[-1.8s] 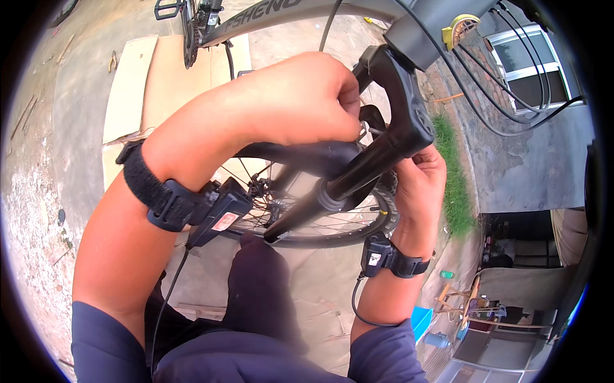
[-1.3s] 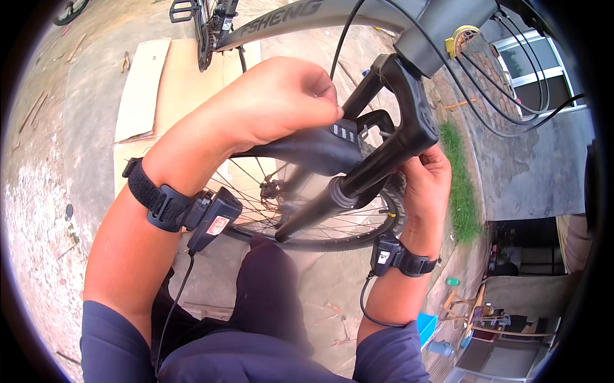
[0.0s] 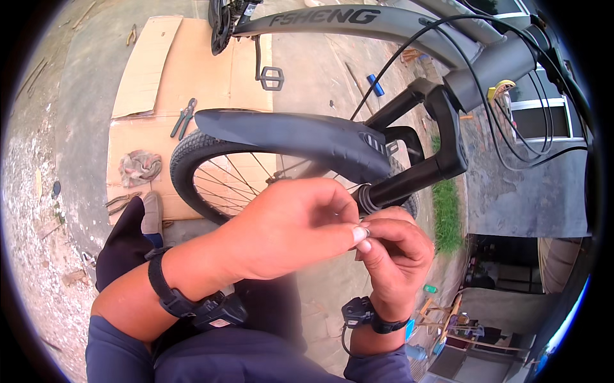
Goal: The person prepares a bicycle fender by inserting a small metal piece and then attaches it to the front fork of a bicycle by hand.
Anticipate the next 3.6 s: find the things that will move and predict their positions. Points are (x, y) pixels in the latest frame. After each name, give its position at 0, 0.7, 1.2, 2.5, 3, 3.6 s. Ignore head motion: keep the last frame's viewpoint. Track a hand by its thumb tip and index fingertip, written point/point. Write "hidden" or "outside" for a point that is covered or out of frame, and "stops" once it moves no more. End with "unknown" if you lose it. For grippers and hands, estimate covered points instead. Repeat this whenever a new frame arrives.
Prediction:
black plastic bicycle fender: (293, 136) (293, 136) (293, 136) (340, 144) (341, 146) (341, 151)
small metal washer: (366, 232) hidden hidden (310, 173) (306, 169) (314, 141)
left hand: (359, 233)/(356, 228) (342, 228)/(351, 223) (346, 241)/(354, 235) (331, 185)/(341, 182) (324, 184)/(332, 182) (317, 193)/(326, 191)
right hand: (355, 241)/(363, 228) (366, 240)/(359, 231) (353, 227)/(341, 223) (434, 163)/(429, 156) (431, 167)/(427, 153) (437, 166)/(429, 156)

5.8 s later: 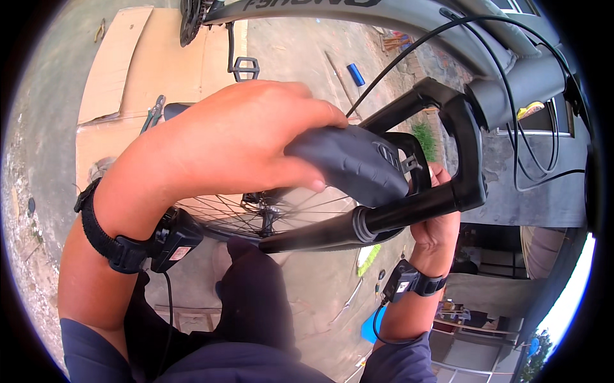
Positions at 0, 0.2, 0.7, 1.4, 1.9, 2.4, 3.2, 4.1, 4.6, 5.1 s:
black plastic bicycle fender: (331, 155) (335, 156) (344, 158) (362, 161) (309, 143) (305, 141) (332, 178) (240, 127) (227, 126) (236, 128)
left hand: (304, 181)/(332, 127) (309, 178)/(336, 126) (314, 178)/(345, 129) (338, 269)/(375, 232) (337, 376)/(355, 367) (349, 353)/(361, 342) (395, 147)/(390, 138) (401, 161)/(391, 155) (390, 150)/(384, 147) (388, 155)/(384, 154)
right hand: (431, 170)/(424, 166) (433, 171)/(424, 166) (435, 163)/(428, 167) (422, 161)/(423, 170) (421, 159)/(420, 166) (418, 158)/(415, 161) (420, 158)/(419, 164) (422, 160)/(419, 165) (419, 159)/(417, 163) (425, 160)/(425, 171)

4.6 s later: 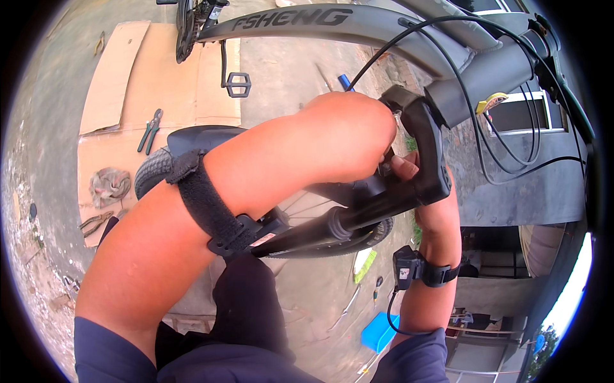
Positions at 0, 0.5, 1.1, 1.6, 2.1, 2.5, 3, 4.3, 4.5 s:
black plastic bicycle fender: (219, 139) (228, 140) (253, 145) (252, 144) (244, 139) (238, 140) (239, 141) (233, 141) (229, 140)
left hand: (366, 155)/(362, 153) (364, 160)/(362, 160) (384, 170)/(379, 162) (383, 167)/(375, 161) (378, 164)/(376, 160) (375, 166)/(374, 160) (381, 168)/(377, 162) (384, 170)/(368, 161) (385, 167)/(369, 158)
right hand: (396, 162)/(396, 166) (402, 163)/(403, 174) (408, 163)/(400, 161) (404, 162)/(402, 169) (400, 163)/(397, 164) (399, 160)/(395, 163) (400, 162)/(398, 166) (396, 167)/(399, 173) (393, 165)/(397, 172)

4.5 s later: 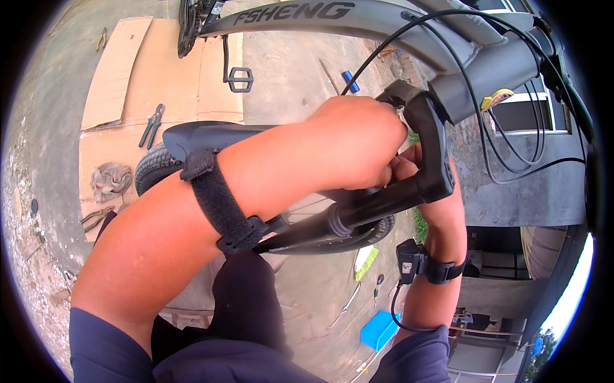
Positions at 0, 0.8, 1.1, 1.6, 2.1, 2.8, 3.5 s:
black plastic bicycle fender: (228, 135) (338, 180) (330, 166) (324, 165) (330, 165) (230, 138) (228, 139)
small metal washer: hidden (348, 149) (307, 142) (304, 147) (304, 143) hidden hidden
left hand: (386, 163)/(371, 154) (347, 173)/(353, 148) (310, 183)/(318, 162) (293, 189)/(303, 173) (296, 185)/(307, 173) (369, 160)/(376, 157) (372, 155)/(378, 154)
right hand: (395, 162)/(399, 169) (390, 162)/(389, 152) (390, 159)/(397, 169) (390, 164)/(387, 151) (393, 164)/(389, 151) (390, 164)/(391, 162) (392, 165)/(395, 165)

